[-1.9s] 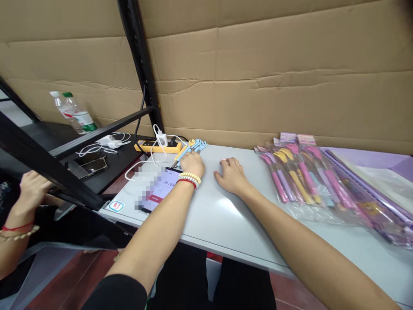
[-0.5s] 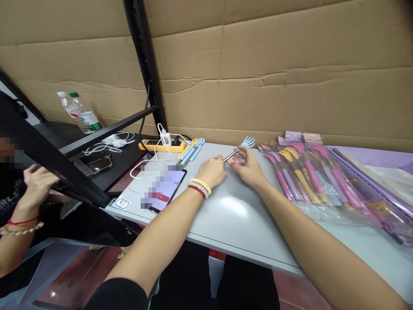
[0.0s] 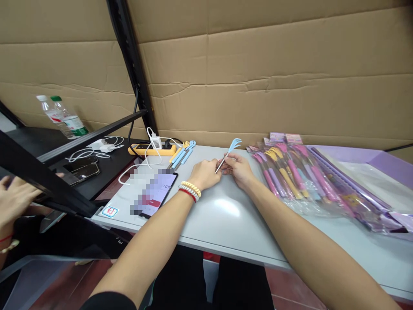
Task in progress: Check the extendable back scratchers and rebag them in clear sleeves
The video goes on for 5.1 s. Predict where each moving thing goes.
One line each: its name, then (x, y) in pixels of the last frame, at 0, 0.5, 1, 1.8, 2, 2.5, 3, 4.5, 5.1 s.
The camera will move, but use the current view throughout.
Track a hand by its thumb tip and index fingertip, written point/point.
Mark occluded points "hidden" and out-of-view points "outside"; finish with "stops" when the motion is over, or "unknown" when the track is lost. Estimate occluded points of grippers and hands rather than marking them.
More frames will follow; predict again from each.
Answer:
blue-claw telescopic metal back scratcher: (226, 156) (232, 161) (233, 166) (221, 179) (220, 178) (222, 188) (221, 193) stops
light blue handle grip: hidden hidden hidden hidden hidden hidden hidden (206, 150) (220, 152)
left hand: (219, 170)/(217, 168) (215, 165)/(214, 169) (224, 174)/(226, 165) (210, 153)/(212, 161) (209, 152)/(211, 159) (204, 158)/(203, 158) (192, 162)/(184, 161) (199, 159)/(196, 155) (207, 160)/(207, 157)
right hand: (222, 158)/(225, 157) (228, 155)/(228, 155) (230, 159)/(227, 161) (214, 170)/(215, 171) (213, 168)/(216, 172) (214, 175)/(216, 181) (213, 180)/(216, 184) (213, 177)/(216, 180) (211, 178)/(215, 180)

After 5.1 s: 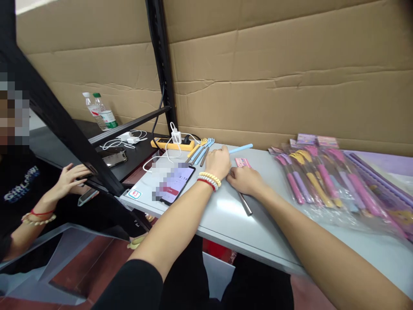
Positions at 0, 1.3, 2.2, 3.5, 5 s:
blue-claw telescopic metal back scratcher: (239, 190) (235, 186) (229, 179) (232, 175) (237, 176)
light blue handle grip: (239, 149) (265, 162) (242, 171) (240, 172) hidden
left hand: (225, 156)/(225, 154) (237, 166)/(239, 164) (230, 168)/(226, 169) (233, 162)/(233, 167) (237, 166)/(236, 165)
right hand: (228, 174)/(232, 178) (244, 160)/(248, 171) (234, 172)/(237, 180) (235, 176)/(236, 168) (238, 170)/(239, 176)

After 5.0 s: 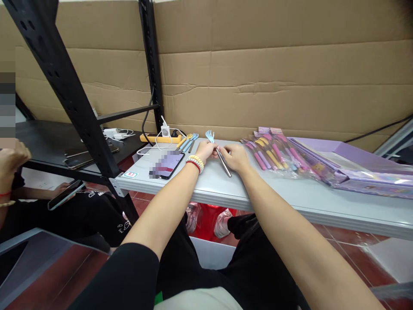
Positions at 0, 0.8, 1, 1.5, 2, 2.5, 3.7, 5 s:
blue-claw telescopic metal back scratcher: (219, 154) (216, 148) (216, 148) (217, 148) (217, 150) (217, 150) (218, 150) (233, 143)
left hand: (218, 146)/(217, 145) (211, 137)/(213, 140) (211, 139)/(213, 140) (213, 138)/(213, 141) (211, 138)/(212, 141) (212, 137)/(214, 141) (216, 136)/(216, 141) (231, 150)/(231, 154)
right hand: (219, 148)/(220, 155) (216, 154)/(220, 159) (216, 154)/(220, 159) (217, 154)/(221, 159) (217, 155)/(219, 159) (217, 157)/(221, 161) (216, 158)/(222, 162) (228, 134)/(229, 150)

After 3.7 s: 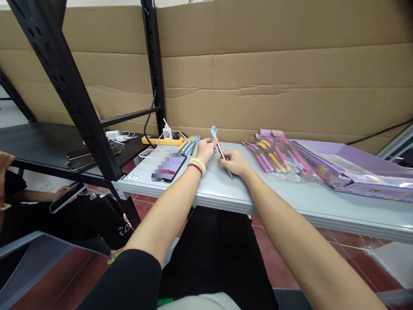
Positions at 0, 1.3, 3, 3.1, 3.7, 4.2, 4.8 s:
blue-claw telescopic metal back scratcher: (221, 152) (235, 146) (240, 171) (235, 169) (236, 163) (263, 172) (237, 158)
left hand: (218, 139)/(218, 144) (234, 152)/(233, 157) (171, 196)/(164, 202) (181, 193)/(172, 200) (225, 173)/(212, 179) (172, 189)/(162, 194) (229, 164)/(217, 167)
right hand: (219, 160)/(224, 164) (231, 136)/(231, 153) unknown

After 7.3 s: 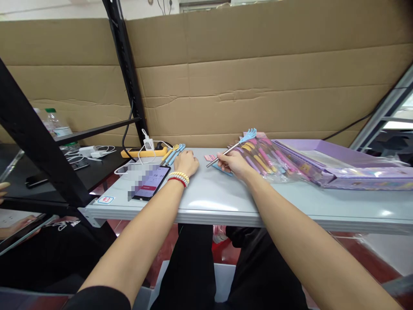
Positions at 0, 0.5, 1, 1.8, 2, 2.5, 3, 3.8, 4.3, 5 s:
blue-claw telescopic metal back scratcher: (232, 149) (239, 146) (223, 158) (235, 148) (244, 145) (244, 145) (245, 145) (241, 147) stops
light blue handle grip: (221, 170) (221, 170) (221, 170) (204, 158) (203, 160) (204, 162) (204, 162) (204, 165) stops
left hand: (194, 157)/(193, 157) (194, 163)/(191, 162) (199, 163)/(197, 164) (208, 159)/(211, 154) (209, 161)/(213, 158) (210, 164)/(212, 158) (209, 165)/(212, 158) (210, 167)/(213, 162) (210, 168)/(212, 165) (209, 168)/(210, 166)
right hand: (213, 154)/(219, 161) (227, 152)/(228, 157) (219, 172)/(224, 171) (225, 139)/(223, 156) (228, 138)/(226, 151) (234, 135)/(224, 151) (235, 134)/(225, 151) (230, 135)/(221, 153) (227, 136)/(220, 153) (224, 139)/(219, 154)

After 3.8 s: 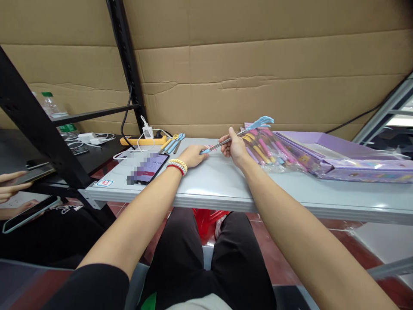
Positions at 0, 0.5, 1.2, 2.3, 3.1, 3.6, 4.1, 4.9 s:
blue-claw telescopic metal back scratcher: (241, 134) (240, 134) (240, 135) (238, 136) (243, 137) (242, 137) (233, 141) (218, 156)
left hand: (208, 155)/(212, 151) (208, 156)/(210, 153) (208, 156)/(209, 155) (207, 157)/(207, 156) (211, 151)/(211, 149) (212, 151)/(211, 149) (214, 150)/(214, 155) (210, 159)/(209, 164)
right hand: (229, 123)/(220, 140) (227, 123)/(218, 141) (223, 126)/(217, 142) (221, 128)/(217, 144) (225, 134)/(222, 142) (227, 136)/(226, 143) (212, 141)/(216, 155) (202, 157)/(214, 165)

